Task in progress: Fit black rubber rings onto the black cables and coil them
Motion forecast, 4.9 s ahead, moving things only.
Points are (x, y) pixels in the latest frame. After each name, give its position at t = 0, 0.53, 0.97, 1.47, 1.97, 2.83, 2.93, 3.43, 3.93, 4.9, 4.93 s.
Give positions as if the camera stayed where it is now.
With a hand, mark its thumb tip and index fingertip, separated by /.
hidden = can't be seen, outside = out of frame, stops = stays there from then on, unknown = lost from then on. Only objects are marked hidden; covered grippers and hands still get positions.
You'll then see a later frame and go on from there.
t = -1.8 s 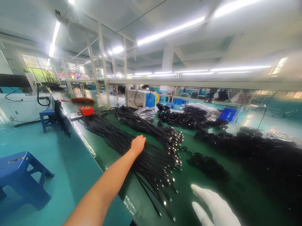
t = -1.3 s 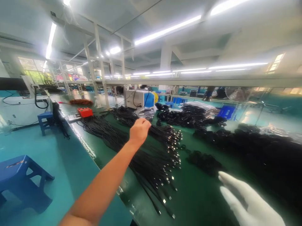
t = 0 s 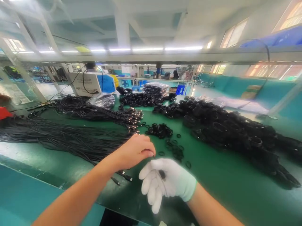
black cable with metal plugs: (157, 164) (159, 145) (170, 175) (163, 176) (173, 160) (168, 164) (166, 165) (158, 186) (165, 167) (161, 168) (162, 165)
left hand: (152, 153)/(154, 158) (145, 149)/(146, 151) (157, 194)/(152, 200) (158, 154)/(156, 157) (143, 159)/(143, 164) (145, 168)/(146, 173) (149, 177)/(148, 184) (153, 162)/(154, 167) (141, 166)/(141, 171) (140, 162)/(141, 169) (140, 162)/(140, 169)
right hand: (151, 163)/(142, 178) (187, 140)/(180, 144) (179, 136)/(171, 134) (162, 170)/(144, 171) (178, 140)/(170, 142) (178, 151)/(169, 151) (169, 151)/(161, 149) (162, 184)/(151, 179) (168, 149)/(158, 143) (163, 154)/(155, 147) (165, 151)/(157, 143)

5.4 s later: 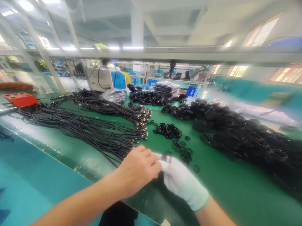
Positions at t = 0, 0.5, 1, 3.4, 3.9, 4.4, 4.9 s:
black cable with metal plugs: (162, 169) (159, 181) (161, 188) (167, 182) (169, 185) (151, 213) (165, 174)
left hand: (158, 170)/(152, 171) (156, 165)/(155, 165) (157, 169)/(157, 167) (146, 192)/(148, 195) (151, 168)/(153, 180) (149, 171)/(149, 176) (147, 198)/(147, 204)
right hand: (158, 161)/(154, 157) (153, 175)/(148, 174) (160, 177)/(150, 177) (169, 157)/(160, 164) (173, 167)/(155, 163) (154, 207)/(130, 196) (166, 163)/(161, 162)

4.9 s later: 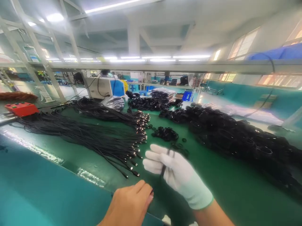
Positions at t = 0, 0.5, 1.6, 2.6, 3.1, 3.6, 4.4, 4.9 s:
black cable with metal plugs: (164, 168) (164, 182) (164, 180) (152, 200) (152, 209) (152, 192) (155, 195) (157, 198)
left hand: (149, 191)/(149, 197) (149, 178)/(148, 194) (144, 188)/(147, 198) (149, 178)/(150, 181) (150, 185)/(149, 188) (147, 177)/(149, 178) (149, 186)/(151, 184) (153, 187)/(165, 182)
right hand: (164, 156)/(160, 157) (167, 170)/(156, 163) (163, 165)/(159, 164) (145, 193)/(139, 191) (154, 196)/(143, 197) (148, 193)/(138, 201) unknown

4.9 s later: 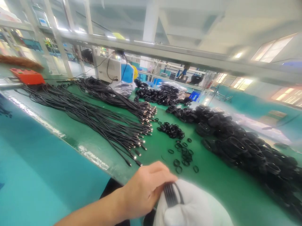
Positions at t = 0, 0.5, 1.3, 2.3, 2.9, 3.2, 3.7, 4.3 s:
black cable with metal plugs: (171, 196) (170, 185) (176, 169) (169, 170) (177, 166) (174, 170) (200, 155) (192, 157)
left hand: (165, 184)/(180, 181) (164, 172)/(176, 174) (171, 158)/(172, 156) (161, 157)/(171, 159) (166, 160)/(169, 155) (167, 159)/(169, 163) (174, 150)/(174, 149) (182, 151)/(177, 156)
right hand: (170, 216)/(160, 223) (194, 189)/(175, 168) (175, 167)/(163, 163) (166, 168)/(159, 167) (173, 161)/(167, 159) (170, 170)/(165, 169) (198, 148)/(193, 146) (190, 152)/(182, 149)

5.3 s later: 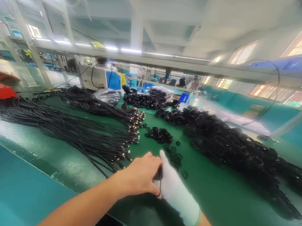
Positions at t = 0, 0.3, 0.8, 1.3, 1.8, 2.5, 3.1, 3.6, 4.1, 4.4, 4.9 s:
black cable with metal plugs: (159, 173) (164, 167) (172, 172) (162, 167) (158, 167) (156, 168) (155, 170) (151, 174) (156, 168) (157, 167) (174, 140)
left hand: (159, 192)/(161, 173) (152, 167)/(156, 175) (161, 159)/(167, 152) (156, 157)/(165, 156) (159, 159)/(163, 155) (155, 169)/(154, 171) (157, 171)/(152, 172) (145, 164)/(153, 163) (150, 159)/(156, 154) (152, 164)/(159, 155) (146, 147)/(148, 147)

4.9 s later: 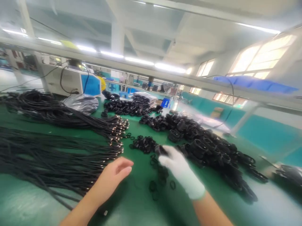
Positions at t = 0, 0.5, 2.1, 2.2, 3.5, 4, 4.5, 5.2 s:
black cable with metal plugs: (161, 153) (160, 138) hidden hidden hidden hidden hidden hidden
black cable with metal plugs: hidden hidden (115, 148) (118, 151) (177, 184) (162, 209) (178, 196) (171, 210)
left hand: (132, 167)/(134, 165) (135, 181)/(137, 184) (104, 140)/(107, 141) (106, 142)/(110, 144) (143, 204)/(142, 206) (149, 170)/(148, 176) unknown
right hand: (161, 157)/(162, 148) (160, 136)/(162, 134) (125, 163)/(119, 160) (125, 163)/(119, 160) (211, 153)/(213, 161) (168, 196)/(143, 194) (178, 173)/(166, 170) (176, 195)/(152, 181)

